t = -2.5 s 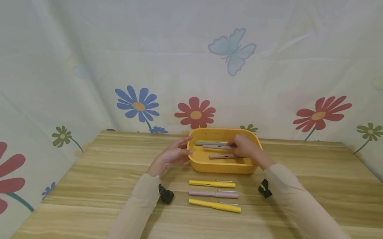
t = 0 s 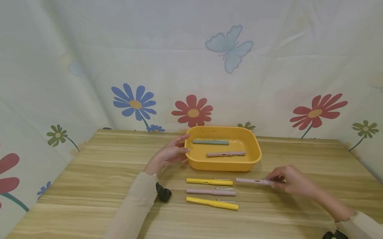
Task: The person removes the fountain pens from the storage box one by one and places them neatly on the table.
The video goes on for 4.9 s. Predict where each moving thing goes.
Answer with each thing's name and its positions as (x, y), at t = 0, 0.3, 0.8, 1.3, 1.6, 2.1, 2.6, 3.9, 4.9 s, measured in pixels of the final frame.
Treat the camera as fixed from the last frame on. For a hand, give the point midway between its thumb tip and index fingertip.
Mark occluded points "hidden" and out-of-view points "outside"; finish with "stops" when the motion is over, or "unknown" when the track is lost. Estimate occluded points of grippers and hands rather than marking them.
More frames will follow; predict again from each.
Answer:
right hand: (263, 182) (263, 182) (263, 183) (263, 183) (263, 183) (261, 180) (257, 165) (225, 153) (229, 155)

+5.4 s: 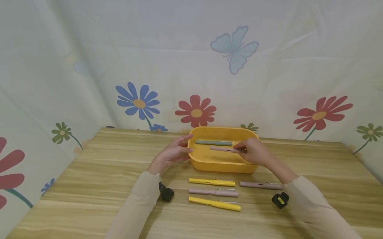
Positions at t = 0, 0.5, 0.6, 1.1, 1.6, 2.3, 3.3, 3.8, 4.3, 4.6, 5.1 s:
pale pink fountain pen: (229, 151) (238, 154) (240, 156) (252, 172) (262, 183) (268, 193) (268, 197) stops
right hand: (231, 151) (242, 156) (245, 157) (256, 172) (264, 183) (267, 192) (267, 196) (267, 195) (265, 188) (261, 174) (244, 155)

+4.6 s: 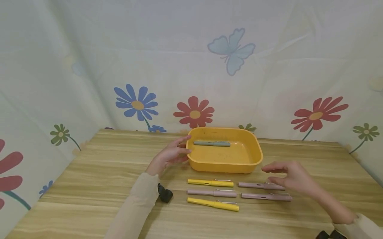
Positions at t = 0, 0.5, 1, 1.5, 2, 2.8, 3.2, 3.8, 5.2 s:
teal fountain pen: (212, 143) (212, 143) (212, 143) (212, 143) (212, 144) (217, 146) (222, 144) (243, 163) (269, 204)
right hand: (259, 174) (242, 155) (227, 146) (217, 144) (215, 145) (224, 148) (226, 145) (248, 163) (274, 203)

